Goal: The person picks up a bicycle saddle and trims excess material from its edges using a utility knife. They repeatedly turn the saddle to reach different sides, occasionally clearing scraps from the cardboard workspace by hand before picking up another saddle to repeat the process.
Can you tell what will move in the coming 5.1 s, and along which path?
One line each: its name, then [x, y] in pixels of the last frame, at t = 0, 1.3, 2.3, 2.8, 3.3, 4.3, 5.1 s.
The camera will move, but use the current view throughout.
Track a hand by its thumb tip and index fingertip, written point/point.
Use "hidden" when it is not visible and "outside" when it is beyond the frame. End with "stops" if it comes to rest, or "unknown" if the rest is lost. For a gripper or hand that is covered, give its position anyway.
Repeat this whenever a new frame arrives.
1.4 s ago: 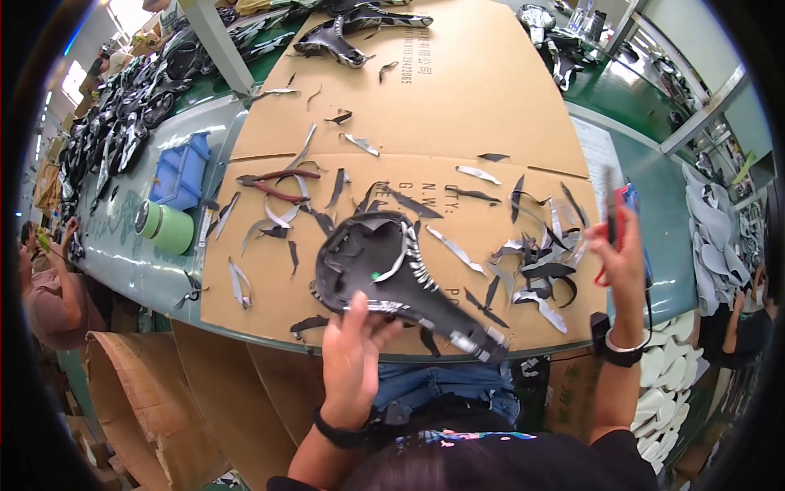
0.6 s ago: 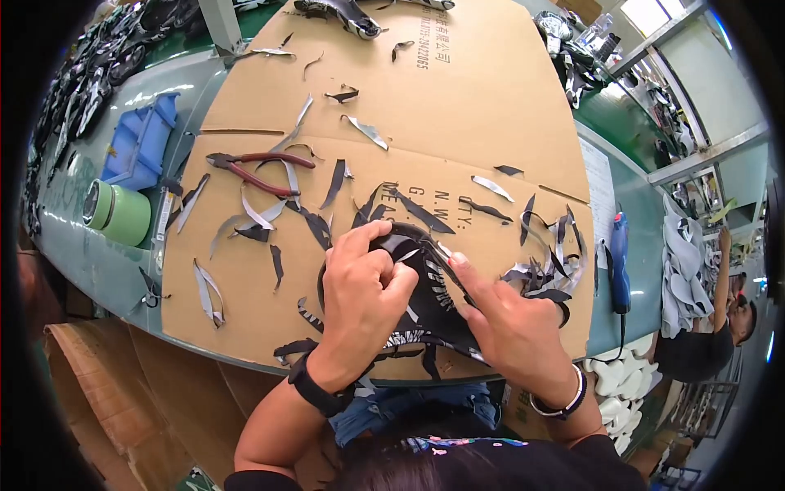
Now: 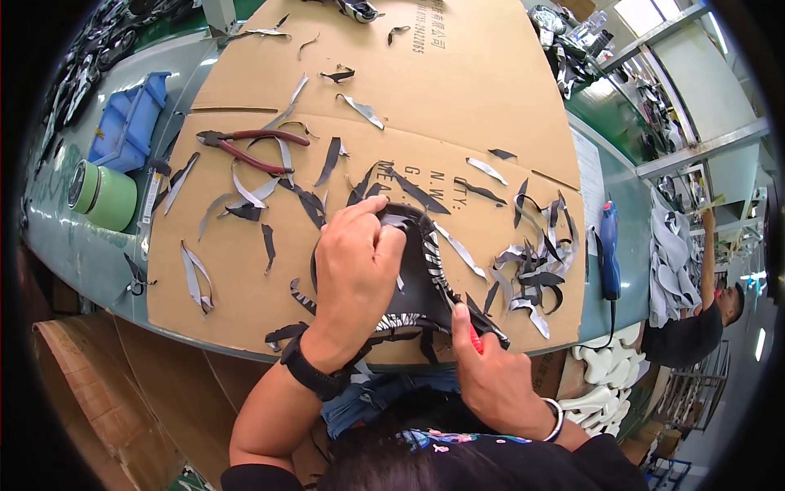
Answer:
red utility knife: [470, 331] [449, 286] [598, 86] [646, 206] [513, 300] [512, 346] [500, 288]
black saddle with striped edges: [405, 280] [404, 302] hidden hidden hidden hidden hidden
black saddle with white edges: hidden [622, 69] [599, 51] [543, 140] [463, 322] [493, 321] [491, 312]
left hand: [390, 232]/[380, 249] [321, 269]/[326, 260] [435, 72]/[422, 51] [459, 165]/[467, 108] [354, 299]/[400, 263] [457, 332]/[448, 281] [456, 301]/[459, 294]
right hand: [466, 358]/[462, 304] [455, 312]/[450, 261] [593, 78]/[588, 79] [631, 211]/[623, 203] [509, 316]/[501, 287] [496, 367]/[516, 324] [491, 314]/[507, 266]

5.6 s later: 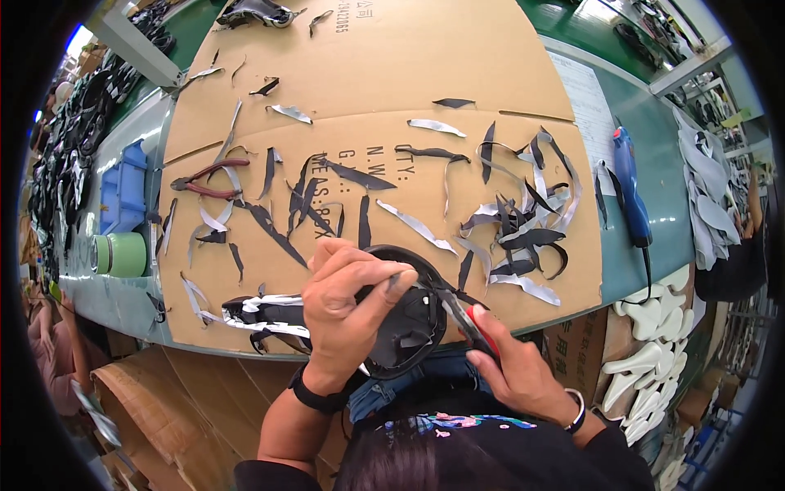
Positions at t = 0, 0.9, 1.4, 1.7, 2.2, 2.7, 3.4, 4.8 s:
red utility knife: [473, 328] [435, 327] [440, 267] [455, 228] [416, 231] [550, 155] outside [449, 32]
black saddle with white edges: [362, 314] [343, 316] [375, 347] [372, 322] [387, 297] [324, 184] hidden hidden
black saddle with white edges: hidden hidden hidden outside outside outside outside [375, 30]
left hand: [409, 279]/[400, 268] [316, 310]/[305, 299] [371, 369]/[335, 359] [379, 356]/[360, 344] [389, 335]/[372, 321] [307, 161]/[328, 157] [349, 78]/[352, 90] [255, 124]/[322, 99]
right hand: [470, 360]/[474, 308] [435, 355]/[436, 300] [432, 306]/[452, 244] [439, 270]/[451, 217] [426, 260]/[425, 214] [546, 193]/[549, 161] outside [468, 81]/[434, 43]

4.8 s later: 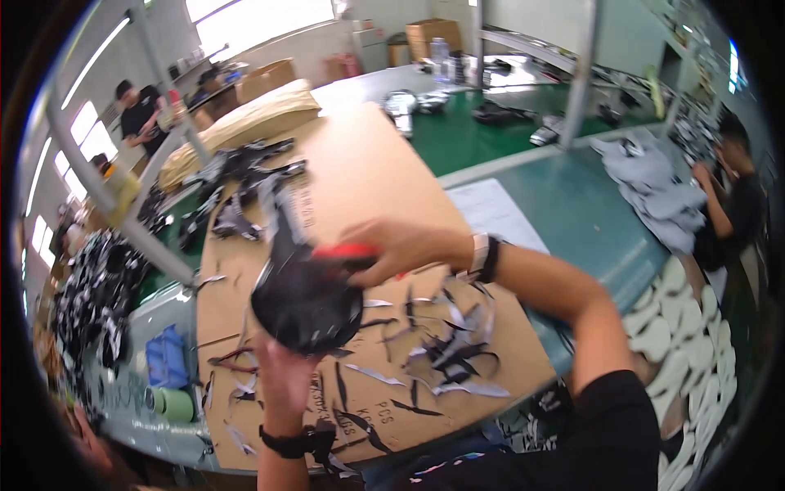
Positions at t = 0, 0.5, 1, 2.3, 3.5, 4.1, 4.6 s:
red utility knife: [347, 257] [353, 154] [384, 290] [422, 421] [419, 397] [415, 421] [428, 448]
black saddle with white edges: [302, 285] [322, 422] [324, 426] [326, 442] [334, 439] [334, 437] [330, 434]
left hand: [266, 330]/[297, 310] [287, 429]/[296, 413] [314, 445]/[315, 430] [390, 442]/[355, 417] [377, 413]/[360, 404] [367, 411]/[361, 409] [343, 421]/[324, 407]
right hand: [364, 285]/[343, 264] [342, 186]/[334, 157] [391, 267]/[389, 247] [422, 444]/[410, 407] [420, 419]/[411, 384] [439, 439]/[408, 411] [434, 463]/[422, 428]

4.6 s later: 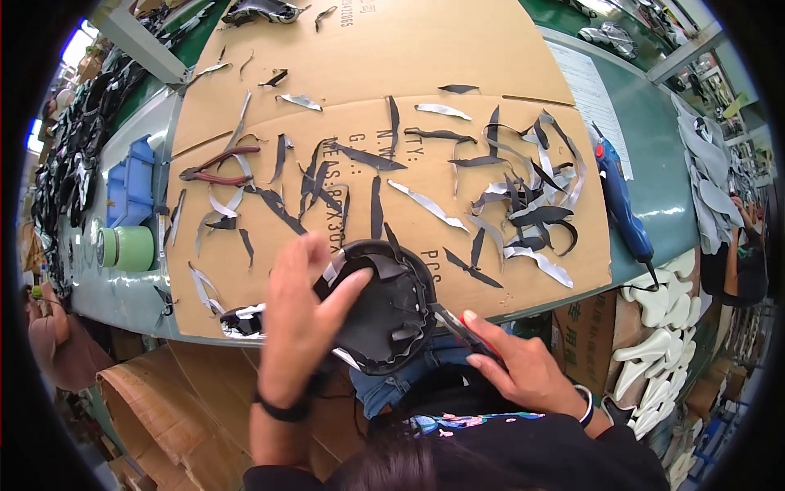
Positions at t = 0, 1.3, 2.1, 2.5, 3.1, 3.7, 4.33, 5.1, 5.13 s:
red utility knife: [472, 338] [402, 278] [529, 202] [438, 280] [506, 328] [486, 282] [416, 275] [514, 230] [516, 226]
black saddle with white edges: [362, 312] [381, 352] [353, 283] [358, 268] [362, 265] [356, 262] [359, 269] [425, 194] [424, 192]
left hand: [363, 280]/[336, 255] [383, 370]/[354, 371] [336, 307]/[333, 288] [364, 298]/[337, 282] [383, 296]/[333, 283] [443, 320]/[434, 323] [311, 300]/[302, 297] [393, 221]/[353, 228] [393, 228]/[350, 233]
right hand: [473, 361]/[470, 308] [412, 312]/[408, 254] [523, 236]/[533, 197] [459, 306]/[437, 255] [509, 343]/[483, 301] [468, 332]/[481, 288] [409, 317]/[424, 266] [501, 264]/[519, 209] [502, 265]/[518, 211]

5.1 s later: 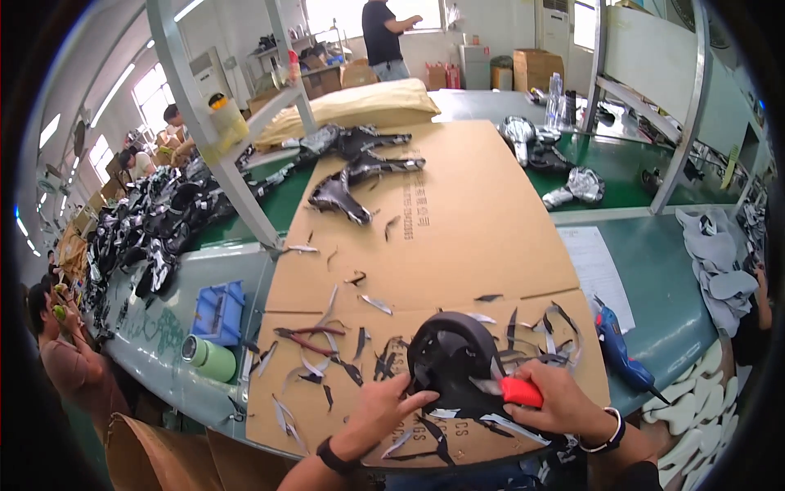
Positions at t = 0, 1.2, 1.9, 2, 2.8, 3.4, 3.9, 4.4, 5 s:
red utility knife: [515, 390] [595, 195] [566, 162] [568, 165] [500, 396] [494, 421] [474, 396] [530, 383] [491, 392]
black saddle with white edges: [457, 372] [351, 226] hidden hidden hidden hidden hidden hidden hidden
black saddle with striped edges: [578, 188] [578, 188] [548, 150] [542, 148] [401, 423] [410, 428] [389, 428] [423, 426] [416, 435]
left hand: [436, 393]/[406, 394] [309, 238]/[324, 237] [406, 255]/[397, 248] [415, 258]/[404, 244] [374, 402]/[348, 390] [450, 433]/[429, 395] [452, 430]/[430, 401] [466, 416]/[430, 392] [465, 415]/[461, 408]
right hand: [505, 414]/[517, 381] [579, 198]/[579, 193] [559, 148]/[548, 157] [555, 153]/[542, 161] [491, 414]/[495, 389] [502, 443]/[477, 416] [474, 422]/[478, 376] [516, 402]/[509, 376] [485, 420]/[491, 384]

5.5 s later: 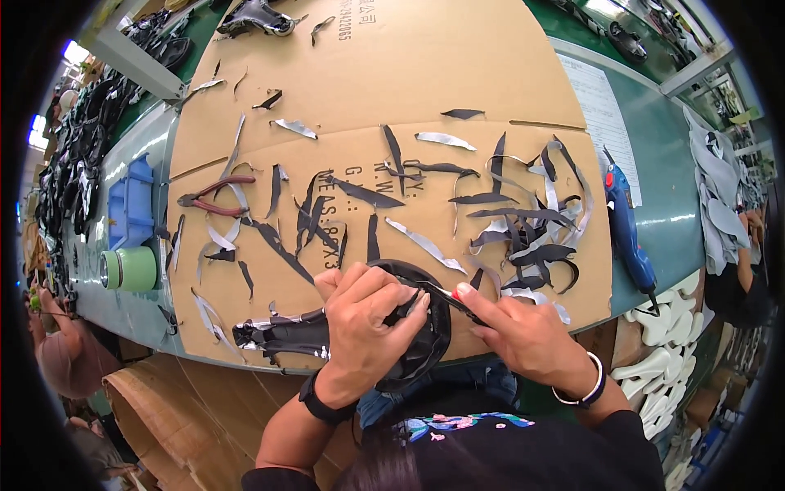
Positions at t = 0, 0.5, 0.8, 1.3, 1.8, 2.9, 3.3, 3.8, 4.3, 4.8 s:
red utility knife: [464, 306] [477, 337] [438, 311] [466, 349] [447, 231] [431, 203] [484, 250] [498, 263] [654, 102] [593, 39]
black saddle with striped edges: [368, 329] [364, 313] [346, 320] [357, 341] [396, 323] [425, 308] [439, 284] [430, 281] [267, 61] hidden
left hand: [419, 300]/[409, 299] [351, 293]/[324, 257] [335, 315]/[332, 294] [359, 363]/[322, 341] [387, 358]/[345, 330] [439, 252]/[424, 242] [429, 238]/[418, 251] [277, 234]/[303, 252] [202, 74]/[253, 64] [317, 58]/[327, 66]
right hand: [478, 335]/[461, 288] [479, 364]/[475, 313] [450, 345]/[436, 293] [453, 378]/[465, 317] [431, 275]/[439, 231] [424, 260]/[423, 199] [502, 291]/[484, 228] [479, 293]/[493, 245] [636, 126]/[646, 92] [586, 51]/[592, 43]

